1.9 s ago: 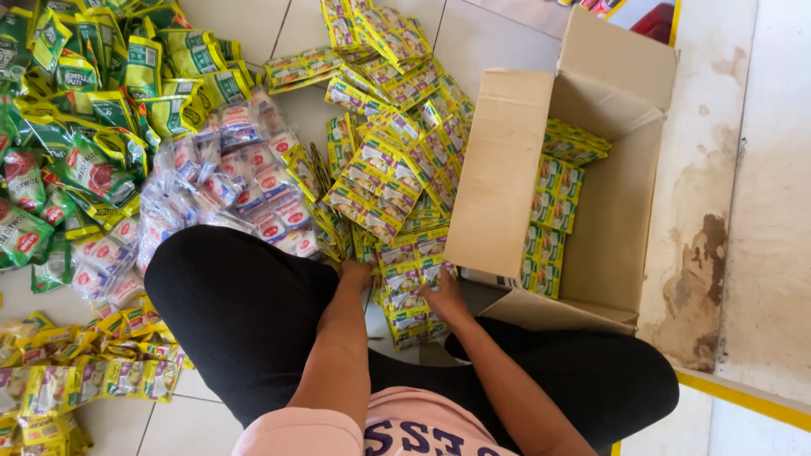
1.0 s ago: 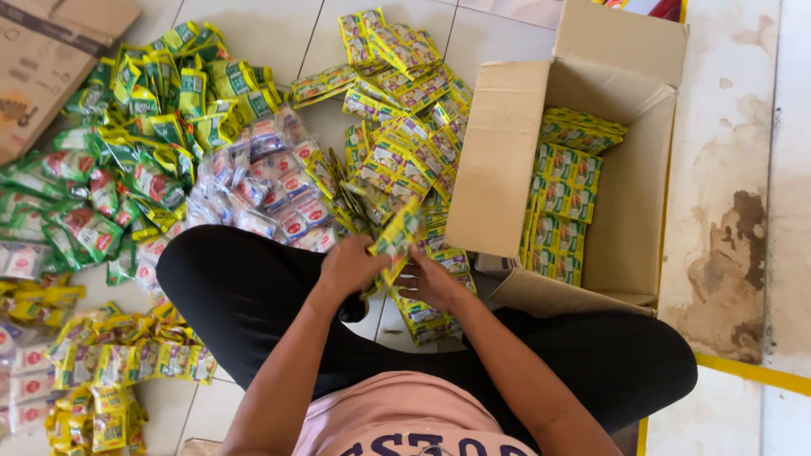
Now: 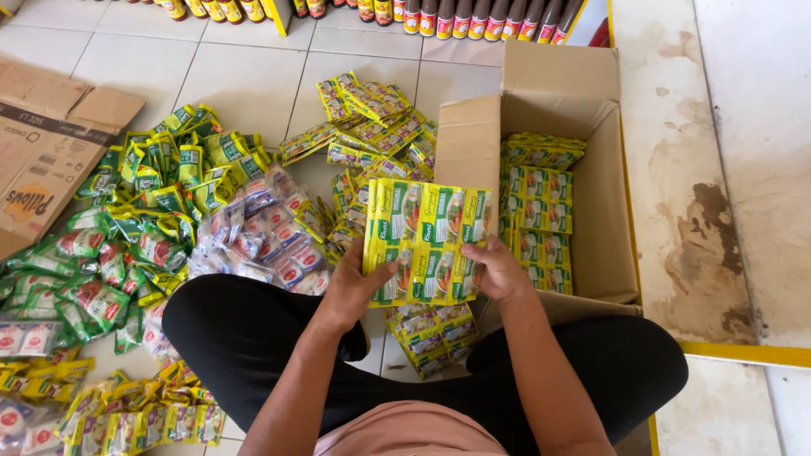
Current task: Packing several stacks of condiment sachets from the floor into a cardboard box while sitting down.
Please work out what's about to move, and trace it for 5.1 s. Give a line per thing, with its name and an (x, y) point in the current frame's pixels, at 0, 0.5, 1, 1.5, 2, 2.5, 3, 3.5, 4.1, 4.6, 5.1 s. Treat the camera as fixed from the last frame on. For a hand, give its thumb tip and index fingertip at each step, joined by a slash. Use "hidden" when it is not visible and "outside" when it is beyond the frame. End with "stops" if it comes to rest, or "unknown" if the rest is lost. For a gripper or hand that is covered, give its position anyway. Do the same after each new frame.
yellow-green Knorr sachet bundle: (427, 243) (473, 237) (501, 258) (553, 270) (563, 265) (544, 257) (523, 260) (519, 260) (461, 272) (483, 240) (576, 201)
left hand: (397, 265)/(392, 241) (436, 254)/(435, 235) (447, 263)/(451, 261) (482, 297)/(499, 279) (505, 273)/(466, 216) (483, 249)/(467, 229) (447, 261)/(427, 244) (479, 221)/(461, 198) (463, 274)/(492, 294) (419, 241)/(452, 235) (527, 215)/(546, 190)
right hand: (469, 253)/(456, 234) (506, 244)/(507, 232) (524, 260)/(536, 253) (581, 262)/(585, 258) (591, 263)/(595, 257) (557, 244)/(560, 236) (564, 258)/(563, 250) (537, 232)/(536, 225) (515, 264)/(512, 238) (527, 234)/(519, 219) (583, 220)/(633, 152)

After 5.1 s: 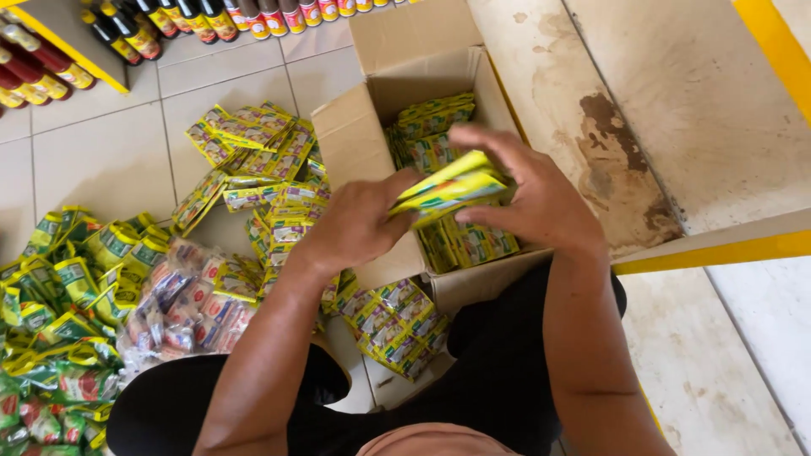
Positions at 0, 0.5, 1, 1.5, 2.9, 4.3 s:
yellow-green Knorr sachet bundle: (450, 187) (520, 94) (502, 113) (455, 170) (444, 168) (436, 175)
left hand: (412, 218)/(420, 186) (459, 168)/(453, 176) (469, 166)/(493, 161) (428, 190)/(419, 185) (441, 206)/(432, 180) (331, 219)/(331, 206)
right hand: (462, 206)/(477, 120) (531, 118)/(549, 102) (509, 120)/(517, 117) (479, 178)/(484, 173) (470, 202)/(471, 201) (423, 147)/(425, 140)

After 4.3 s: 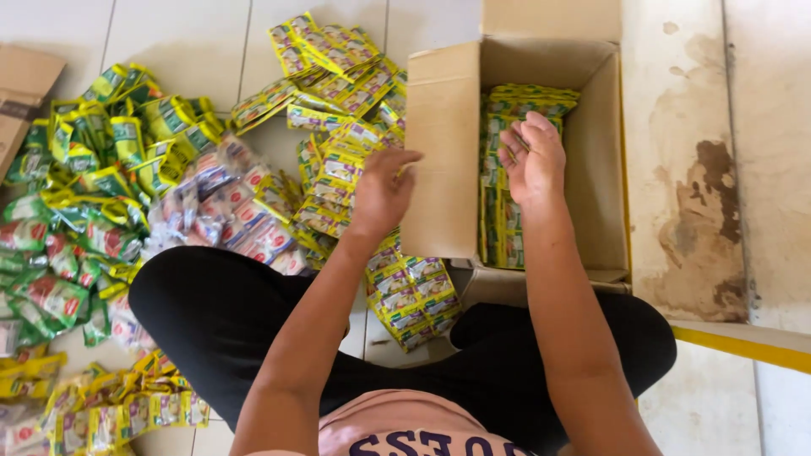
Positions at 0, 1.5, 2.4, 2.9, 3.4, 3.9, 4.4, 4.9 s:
yellow-green Knorr sachet bundle: (310, 158) (310, 158) (344, 168) (303, 149) (339, 197) (372, 260) (396, 282) (411, 294)
yellow-purple sachet sheet: (336, 190) (367, 194) (332, 231) stops
left hand: (412, 173)/(417, 159) (372, 208)/(374, 208) (357, 184)/(341, 189) (308, 165)/(294, 156) (351, 248)/(324, 194) (347, 254)/(320, 232) (343, 268)/(326, 230) (355, 287)/(336, 262)
right hand: (527, 129)/(530, 121) (371, 250)/(373, 232) (347, 232)/(350, 221) (350, 187)/(350, 183) (412, 175)/(346, 173) (434, 266)/(386, 249) (469, 269)/(434, 258) (487, 272)/(452, 256)

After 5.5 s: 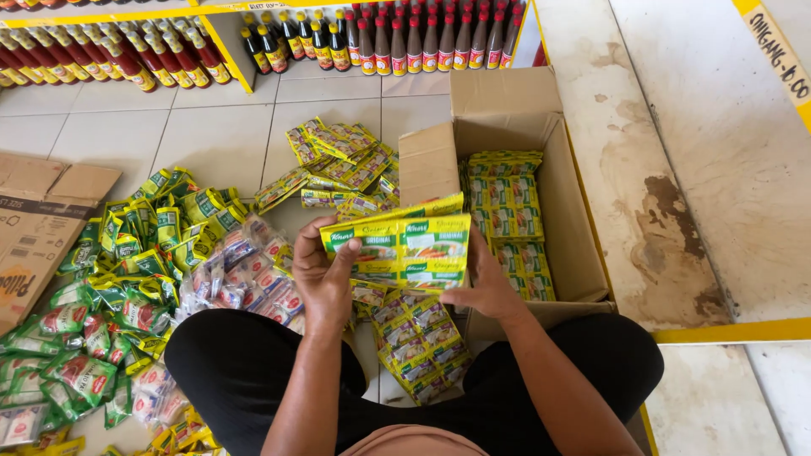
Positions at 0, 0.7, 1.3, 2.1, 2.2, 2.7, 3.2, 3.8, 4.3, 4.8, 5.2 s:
yellow-green Knorr sachet bundle: (399, 250) (439, 233) (540, 213) (530, 231) (517, 245) (494, 266) (491, 269) (492, 274) (491, 276) (493, 273) (507, 277)
left hand: (358, 242)/(336, 223) (408, 258)/(399, 235) (481, 218)/(471, 192) (506, 254)/(511, 248) (496, 259)/(499, 255) (488, 272)/(481, 265) (481, 272)/(472, 258) (496, 296)/(486, 286) (476, 304)/(473, 286) (485, 301)/(492, 291) (504, 298)/(503, 293)
right hand: (446, 289)/(455, 219) (474, 244)/(483, 212) (582, 229)/(605, 202) (550, 229)/(570, 209) (537, 246)/(554, 229) (531, 274)/(536, 268) (531, 268)/(541, 264) (517, 301)/(516, 296) (553, 337)/(555, 330) (538, 313)/(544, 308) (505, 296)/(511, 289)

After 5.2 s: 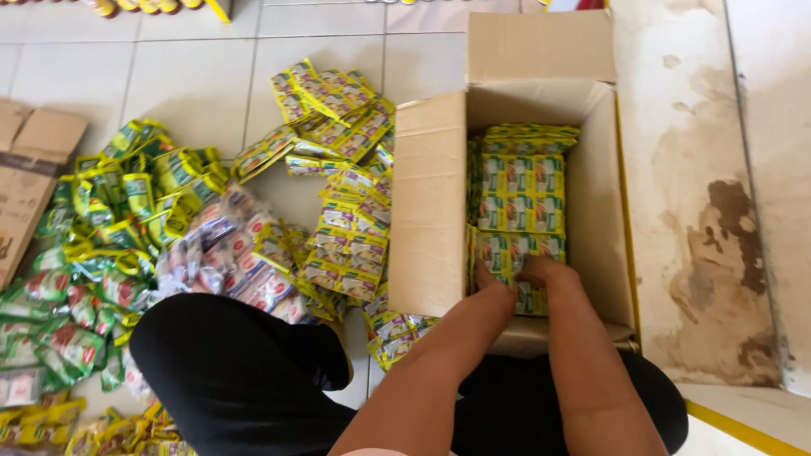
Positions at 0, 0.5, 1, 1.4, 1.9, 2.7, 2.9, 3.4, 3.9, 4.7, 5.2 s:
yellow-purple sachet sheet: (347, 253) (347, 253) (347, 253) (347, 253) (362, 249) (349, 225) (322, 212) (336, 216) (296, 209) stops
left hand: (514, 300)/(513, 290) (491, 313)/(503, 303) (392, 315)/(388, 293) (387, 299)/(377, 292) (381, 275)/(371, 279) (385, 271)/(384, 271) (386, 277)/(390, 279) (356, 259)/(349, 253) (352, 255)/(340, 254) (337, 239)/(336, 231) (366, 273)/(359, 259)
right hand: (516, 283)/(524, 273) (485, 244)/(499, 250) (416, 293)/(412, 282) (377, 321)/(377, 300) (381, 308)/(388, 293) (381, 237)/(388, 238) (352, 230)/(358, 224) (402, 253)/(407, 247) (429, 262)/(430, 263) (420, 260)/(434, 247) (407, 257)/(427, 251)

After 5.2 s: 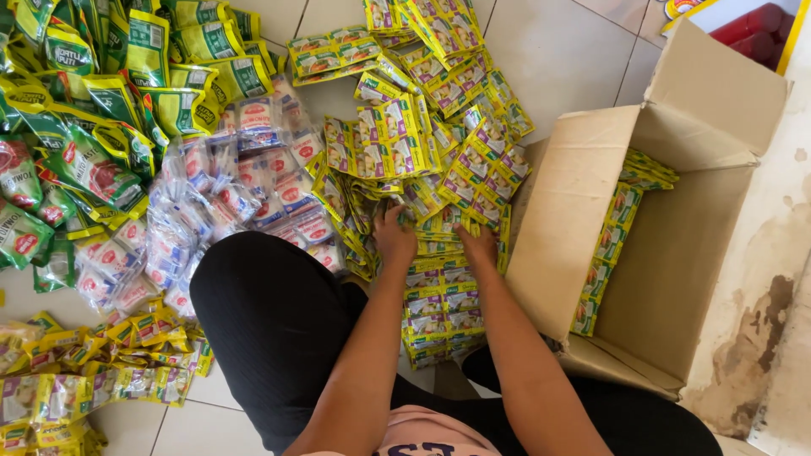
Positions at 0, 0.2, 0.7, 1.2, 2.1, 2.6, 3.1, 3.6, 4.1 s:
thick stack of yellow-green sachets: (440, 231) (436, 238) (429, 246) (413, 239) (429, 240) (464, 231) stops
yellow-green Knorr sachet sheet: hidden hidden hidden (418, 205) (441, 198) (440, 199) (432, 196) (428, 217) (416, 220)
left hand: (405, 228)/(399, 208) (409, 231)/(376, 222) (404, 231)/(377, 221) (386, 221)/(364, 200) (402, 205)/(387, 181) (402, 216)/(398, 191) (400, 211)/(394, 199) (392, 210)/(391, 220) (336, 216)/(361, 213)
right hand: (456, 226)/(472, 225) (456, 230)/(459, 228) (450, 231)/(444, 231) (447, 225)/(429, 226) (449, 251)/(459, 240) (445, 236)/(455, 240) (429, 233)/(436, 237) (436, 271)/(434, 257) (455, 278)/(456, 255)

